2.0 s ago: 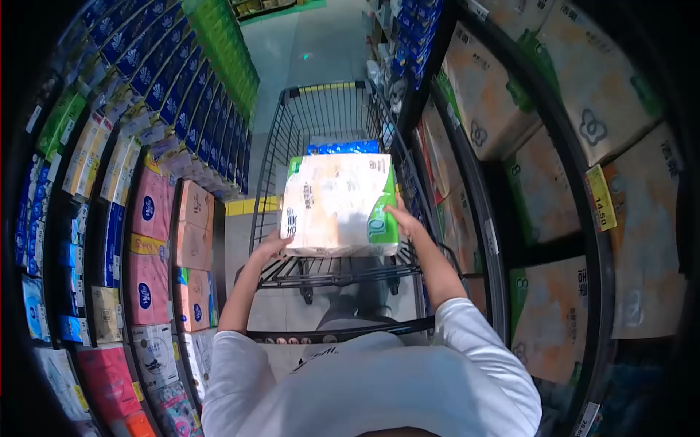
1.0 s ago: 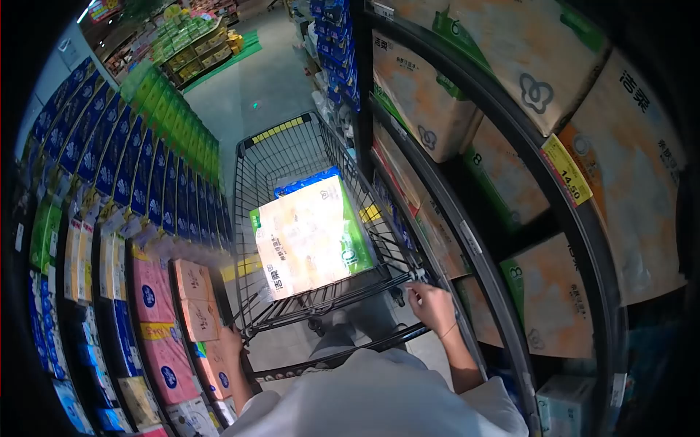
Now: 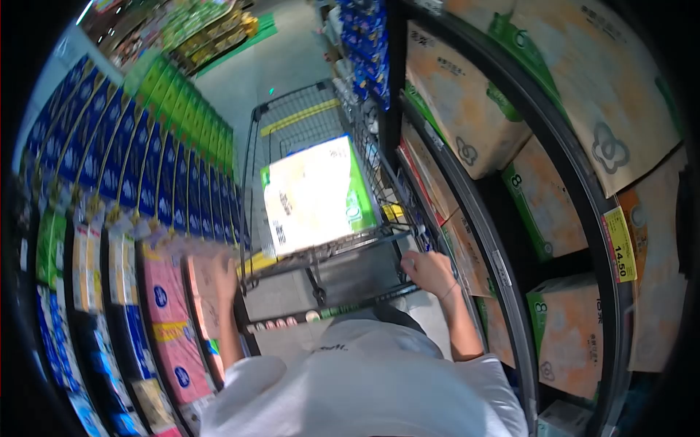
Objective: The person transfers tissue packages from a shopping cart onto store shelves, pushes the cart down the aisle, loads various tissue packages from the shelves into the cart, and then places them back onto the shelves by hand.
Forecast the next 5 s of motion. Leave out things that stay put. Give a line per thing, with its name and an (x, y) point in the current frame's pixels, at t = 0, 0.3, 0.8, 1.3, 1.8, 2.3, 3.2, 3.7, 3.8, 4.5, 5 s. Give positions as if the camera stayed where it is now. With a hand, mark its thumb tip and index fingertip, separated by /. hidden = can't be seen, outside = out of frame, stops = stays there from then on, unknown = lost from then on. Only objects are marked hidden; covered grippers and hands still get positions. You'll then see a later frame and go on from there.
black wire shopping cart: (317, 191) (337, 216) stops
peach and green Face tissue pack: (318, 197) (322, 203) (319, 212) (328, 216) (402, 244) (519, 266) (538, 232) (532, 223) (532, 221) (538, 234) (536, 226)
left hand: (229, 261)/(225, 252) (283, 222)/(269, 222) (273, 227)/(286, 235) (266, 223)/(286, 221) (253, 267)/(279, 248) (432, 177)/(448, 188) (478, 119)/(486, 127) (480, 117)/(470, 125) (483, 115)/(474, 118) (500, 144)/(507, 155) (526, 159)/(527, 143)
right hand: (406, 263)/(406, 257) (354, 191)/(359, 177) (359, 208)/(362, 217) (367, 204)/(372, 207) (482, 296)/(494, 253) (541, 348)/(578, 323) (546, 323)/(584, 311) (551, 319)/(588, 308) (544, 317)/(579, 303) (556, 324)/(576, 323) (592, 289)/(592, 289)

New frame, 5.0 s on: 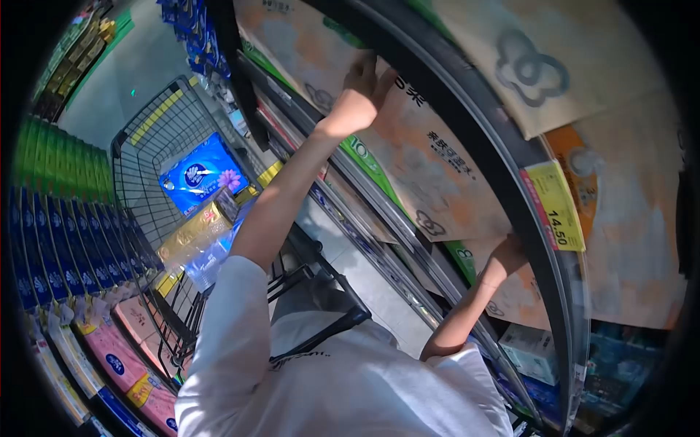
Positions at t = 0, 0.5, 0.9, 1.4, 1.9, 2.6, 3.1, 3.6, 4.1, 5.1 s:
black wire shopping cart: (202, 213) (202, 213) (210, 236) (217, 261) (261, 311) (332, 382) (351, 386) (345, 367) stops
peach and green Face tissue pack: (429, 164) (421, 151) (507, 274) stops
gold tissue pack: (197, 233) (197, 233) (197, 233) (197, 233) (197, 233) (197, 233) (197, 233) (312, 337) (282, 334) (327, 336)
left hand: (393, 92)/(392, 71) (360, 134)/(351, 115) (299, 372)/(275, 358) (304, 376)/(279, 370) (345, 414)/(323, 412) outside outside outside (312, 402)/(296, 397) (345, 417)/(340, 411)
right hand: (518, 233)/(519, 230) (491, 231)/(500, 223) (327, 341)/(321, 332) (325, 357)/(331, 354) (372, 406)/(376, 401) (440, 433)/(442, 432) outside (354, 345)/(356, 342) (367, 378)/(363, 372) (406, 404)/(409, 394)

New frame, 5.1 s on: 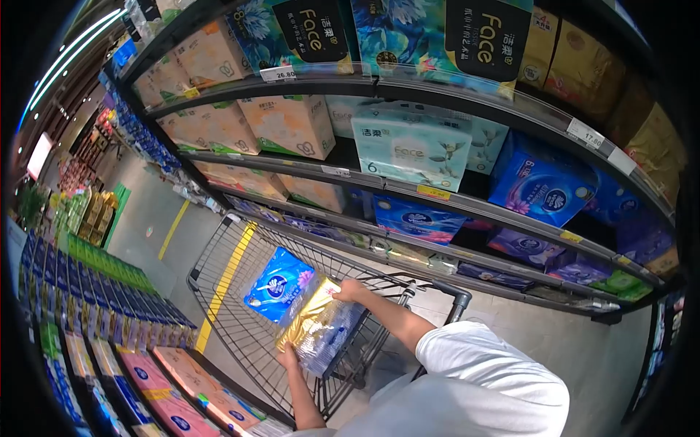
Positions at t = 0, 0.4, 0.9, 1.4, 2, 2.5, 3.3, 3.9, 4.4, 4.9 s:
gold tissue pack: (310, 314) (350, 323) (374, 321) (372, 314) (425, 270) (584, 82) (574, 82) (551, 57) (561, 71) hidden
bright blue Vinda tissue pack: (279, 284) (279, 284) (279, 284) (279, 284) (279, 284) (279, 284) (279, 284) (279, 284) (279, 284) (339, 268)
left hand: (287, 344)/(284, 341) (332, 358)/(331, 359) (353, 356)/(347, 356) (342, 343)/(341, 346) (363, 366)/(330, 331) unknown
right hand: (331, 298)/(342, 294) (373, 298)/(378, 291) (399, 295)/(402, 286) (401, 283)/(404, 281) (512, 209)/(505, 214) unknown

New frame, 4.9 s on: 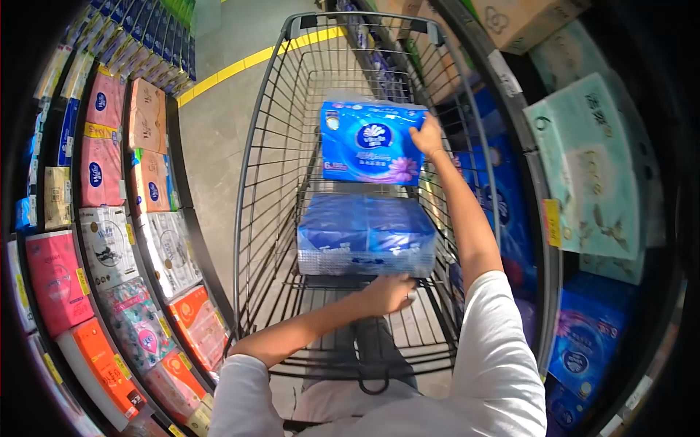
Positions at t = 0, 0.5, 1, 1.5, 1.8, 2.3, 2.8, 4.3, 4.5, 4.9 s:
bright blue Vinda tissue pack: (372, 143) (372, 144) (370, 179) (370, 202) (374, 234) outside outside (554, 412) stops
dark blue Tempo tissue pack: (366, 235) (366, 235) (366, 235) (366, 235) (366, 235) (366, 235) (366, 235) (371, 252) (365, 244) (355, 237)
left hand: (408, 301)/(410, 288) (323, 115)/(317, 115) (318, 177)/(314, 184) (306, 198)/(307, 197) (299, 226)/(303, 219) unknown
right hand: (409, 127)/(425, 111) (416, 139)/(425, 131) (407, 188)/(426, 187) (412, 215)/(416, 213) (423, 253)/(427, 249) outside outside (524, 436)/(529, 427) (460, 367)/(455, 348) (428, 273)/(444, 264)

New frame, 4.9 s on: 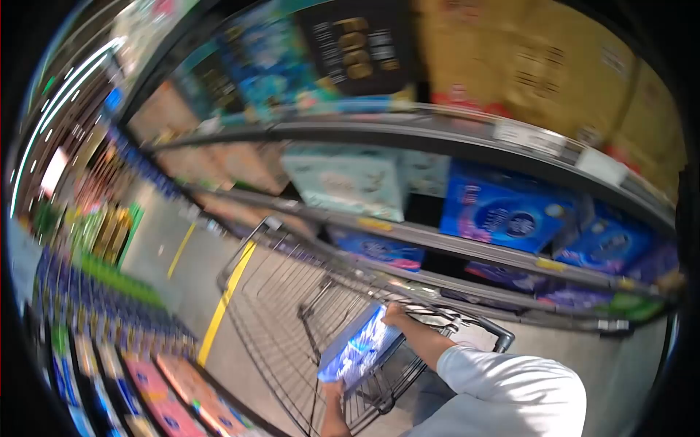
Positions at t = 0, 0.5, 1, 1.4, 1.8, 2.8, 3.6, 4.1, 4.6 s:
dark blue Tempo tissue pack: (359, 347) (432, 367) (570, 376) hidden hidden hidden hidden hidden hidden

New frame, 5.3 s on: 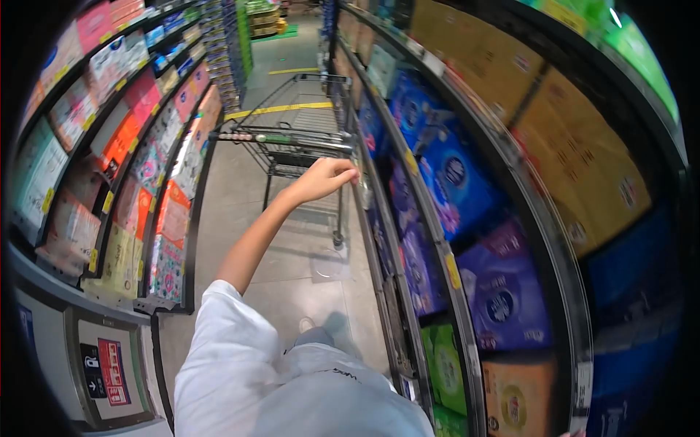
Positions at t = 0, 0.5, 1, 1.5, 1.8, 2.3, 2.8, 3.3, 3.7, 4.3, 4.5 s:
black wire shopping cart: (295, 126) (295, 126) (294, 126) (277, 130) (247, 131) (198, 138) (170, 141) (124, 146) (77, 129) stops
mint green and white Fenrou tissue pack: (38, 175) (38, 175) (38, 175) (38, 175) (38, 175) (38, 175) (38, 175) (38, 175) (32, 179) (23, 211) hidden
left hand: (355, 174)/(356, 178) (249, 151)/(249, 143) (255, 146)/(246, 140) (250, 152)/(239, 150) (220, 162)/(209, 159) (164, 175)/(156, 172) (146, 181)/(140, 177) (121, 184)/(120, 175) unknown
right hand: (576, 427)/(586, 434) (354, 182)/(360, 161) (331, 153)/(333, 147) (332, 149)/(332, 147) (293, 152)/(296, 153) (236, 175)/(237, 177) (197, 170)/(202, 174) (86, 125)/(87, 126) (41, 130)/(41, 125) (29, 151)/(31, 149) unknown

